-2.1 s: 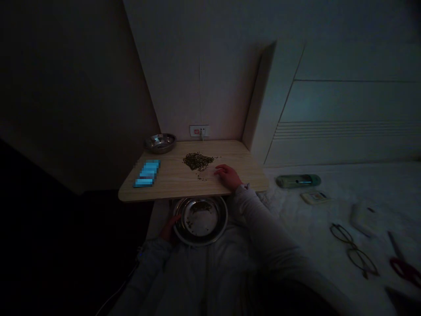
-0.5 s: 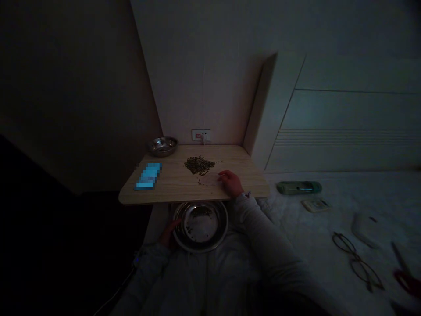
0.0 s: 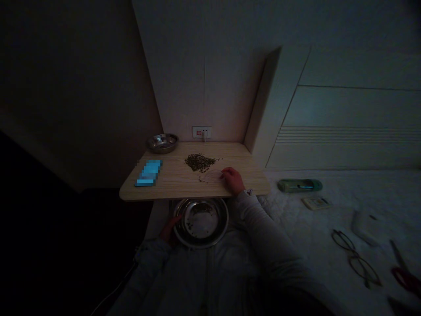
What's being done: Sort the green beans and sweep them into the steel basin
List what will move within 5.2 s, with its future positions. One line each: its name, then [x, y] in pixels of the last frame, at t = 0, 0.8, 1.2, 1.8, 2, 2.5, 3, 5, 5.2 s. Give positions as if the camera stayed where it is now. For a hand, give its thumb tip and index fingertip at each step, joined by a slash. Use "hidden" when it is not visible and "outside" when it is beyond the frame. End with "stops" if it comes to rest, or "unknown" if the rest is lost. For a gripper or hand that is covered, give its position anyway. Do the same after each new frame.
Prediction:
clear plastic scraper: [213, 176] [212, 178] [212, 179] [209, 183] [210, 182] [207, 183] [206, 186] stops
right hand: [224, 175]/[221, 173] [223, 176]/[220, 175] [222, 176]/[219, 177] [219, 182]/[217, 181] [220, 181]/[217, 179] [218, 182]/[216, 180] [217, 185]/[214, 183] stops

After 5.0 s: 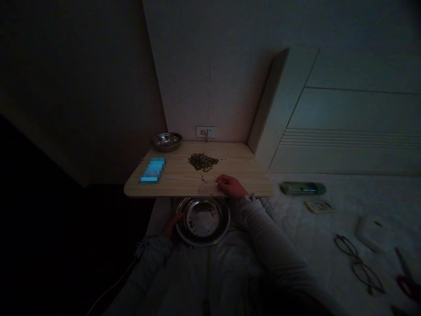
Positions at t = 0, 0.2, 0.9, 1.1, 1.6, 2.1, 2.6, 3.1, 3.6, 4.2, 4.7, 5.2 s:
clear plastic scraper: [209, 187] [209, 187] [214, 178] [215, 178] [211, 168] [211, 168] [209, 169] [207, 173] [206, 174] [205, 177] [205, 179] [209, 180]
right hand: [220, 185]/[216, 183] [220, 186]/[216, 183] [224, 180]/[222, 178] [225, 179]/[223, 177] [221, 169]/[218, 167] [220, 170]/[218, 165] [219, 172]/[216, 166] [218, 173]/[214, 168] [217, 175]/[213, 169] [216, 176]/[211, 172] [216, 176]/[211, 172] [221, 180]/[216, 176]

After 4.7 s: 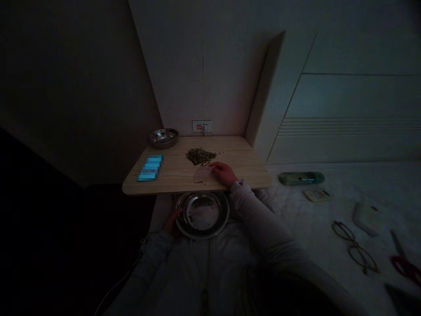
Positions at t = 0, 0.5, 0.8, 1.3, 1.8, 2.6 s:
right hand: [214, 171]/[209, 167] [219, 174]/[213, 170] [217, 177]/[212, 173] [216, 178]/[212, 173] [213, 182]/[210, 178] [218, 175]/[215, 173]

